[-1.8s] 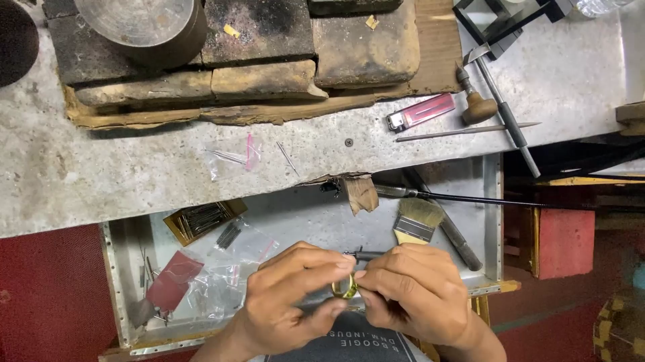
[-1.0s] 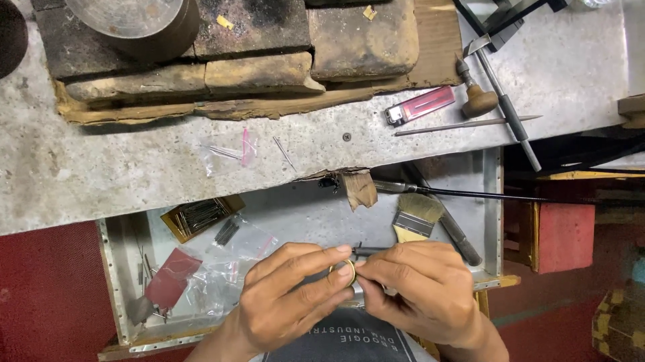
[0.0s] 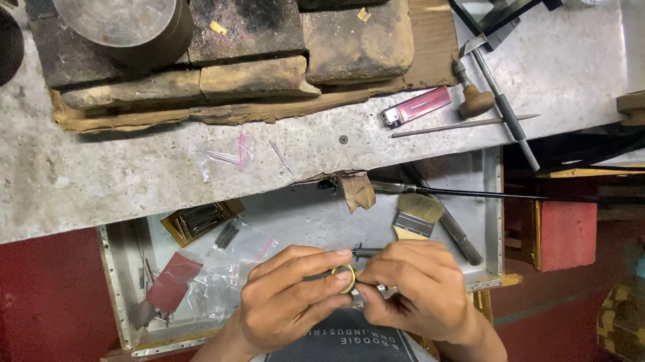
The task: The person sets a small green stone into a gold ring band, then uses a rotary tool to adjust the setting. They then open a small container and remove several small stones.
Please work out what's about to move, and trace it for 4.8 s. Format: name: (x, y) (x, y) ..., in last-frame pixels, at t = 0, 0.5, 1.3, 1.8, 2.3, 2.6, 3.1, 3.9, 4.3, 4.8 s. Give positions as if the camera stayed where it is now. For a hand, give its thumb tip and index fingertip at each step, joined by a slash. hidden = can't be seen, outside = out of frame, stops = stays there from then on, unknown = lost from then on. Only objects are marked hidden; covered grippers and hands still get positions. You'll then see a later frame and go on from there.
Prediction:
gold ring band: (344, 279) (343, 285) (356, 294) (355, 296) (355, 291) (354, 287) (355, 284) (351, 281) (352, 284) (353, 286)
left hand: (349, 299)/(346, 276) (355, 305)/(340, 289) (352, 306)/(343, 285) stops
right hand: (355, 285)/(364, 274) (376, 290)/(386, 282) (366, 290)/(377, 285) (366, 293)/(376, 287) (371, 284)/(384, 277) (376, 286)/(386, 276) (378, 289)/(376, 279) (361, 290)/(358, 275) (363, 292)/(369, 276) (366, 294)/(369, 279)

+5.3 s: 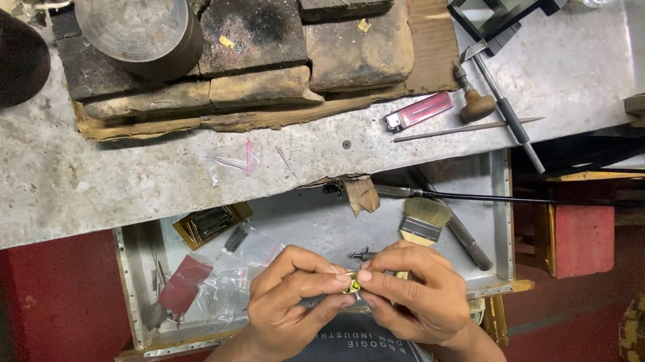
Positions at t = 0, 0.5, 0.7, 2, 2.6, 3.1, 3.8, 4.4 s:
left hand: (350, 296)/(343, 280) (348, 294)/(341, 277) (348, 294)/(343, 277) (343, 294)/(346, 274) (343, 297)/(344, 283) (350, 309)/(343, 283) (348, 306)/(341, 280) (344, 299)/(341, 274)
right hand: (365, 291)/(361, 272) (363, 292)/(366, 273) (362, 292)/(365, 275) (357, 307)/(372, 280) (357, 306)/(371, 283) (361, 300)/(367, 281) (360, 295)/(368, 278) (362, 301)/(367, 280)

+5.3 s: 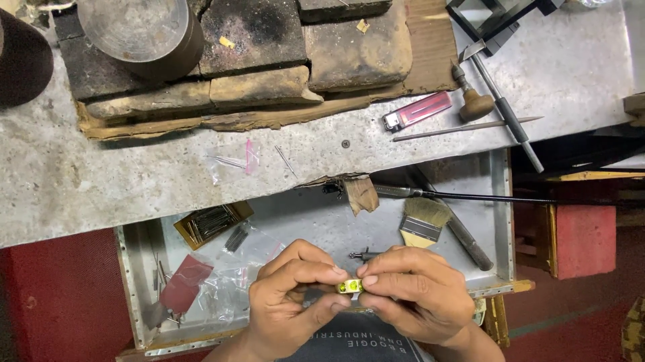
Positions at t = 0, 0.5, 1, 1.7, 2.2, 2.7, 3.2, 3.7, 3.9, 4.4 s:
gold ring band: (350, 287) (349, 284) (332, 210) (309, 214) (324, 309) (331, 316) (326, 214) (334, 198) (332, 203) (337, 205)
small green stone: (354, 287) (352, 287) (336, 222) (316, 143) stops
silver rotary tool handpiece: (390, 191) (390, 191) (390, 191) (390, 191) (403, 217) (455, 277) (463, 303) (416, 235) (422, 234) (424, 233)
left hand: (345, 299)/(342, 275) (344, 298)/(341, 279) (333, 225)/(327, 205) (308, 231)/(300, 212) (325, 320)/(323, 310) (333, 325)/(330, 314) (319, 218)/(325, 202) (344, 207)/(335, 186) (338, 209)/(335, 194) (339, 206)/(334, 201)
right hand: (364, 299)/(367, 280) (362, 294)/(365, 280) (341, 215)/(340, 203) (395, 208)/(389, 203) (390, 222)/(392, 200) (457, 269)/(440, 258) (409, 273)/(409, 253) (385, 232)/(387, 213) stops

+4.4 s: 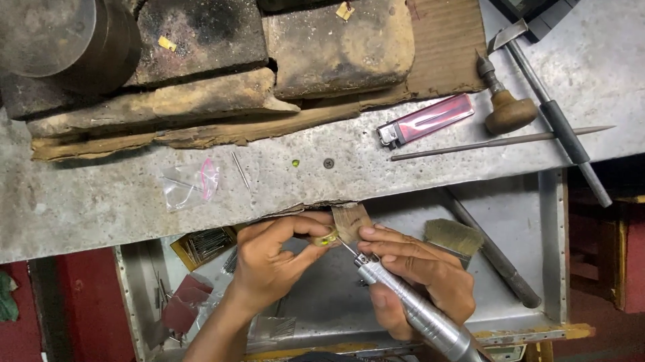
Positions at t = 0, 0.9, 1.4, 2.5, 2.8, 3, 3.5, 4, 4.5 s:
silver rotary tool handpiece: (415, 309) (418, 305) (392, 303) (393, 277) (394, 279) (393, 274) (393, 272) (398, 274) (399, 275)
left hand: (328, 239)/(322, 232) (319, 255)/(311, 235) (303, 241)/(311, 223) (331, 242)/(318, 227) stops
right hand: (376, 285)/(383, 259) (374, 292)/(386, 262) (367, 295)/(379, 266) (366, 289)/(383, 260) stops

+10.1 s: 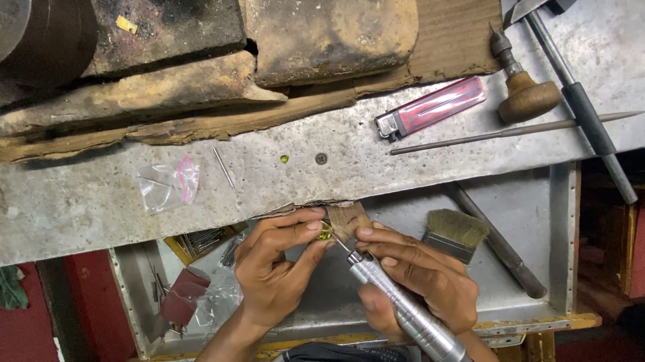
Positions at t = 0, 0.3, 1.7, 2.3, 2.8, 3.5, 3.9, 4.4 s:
silver rotary tool handpiece: (407, 310) (408, 310) (408, 310) (408, 310) (421, 310) (430, 315) (429, 313) (420, 309)
left hand: (326, 242)/(313, 229) (325, 242)/(314, 229) (327, 243)/(313, 229) (325, 241)/(313, 230) (331, 240)/(310, 209) (332, 250)/(310, 242) (329, 238)/(315, 230) (334, 242)/(322, 230)
right hand: (362, 293)/(382, 264) (362, 292)/(379, 262) (363, 295)/(383, 263) (363, 295)/(384, 264) (380, 289)/(393, 258) (392, 296)/(401, 265) (393, 293)/(401, 269) (382, 291)/(396, 266)

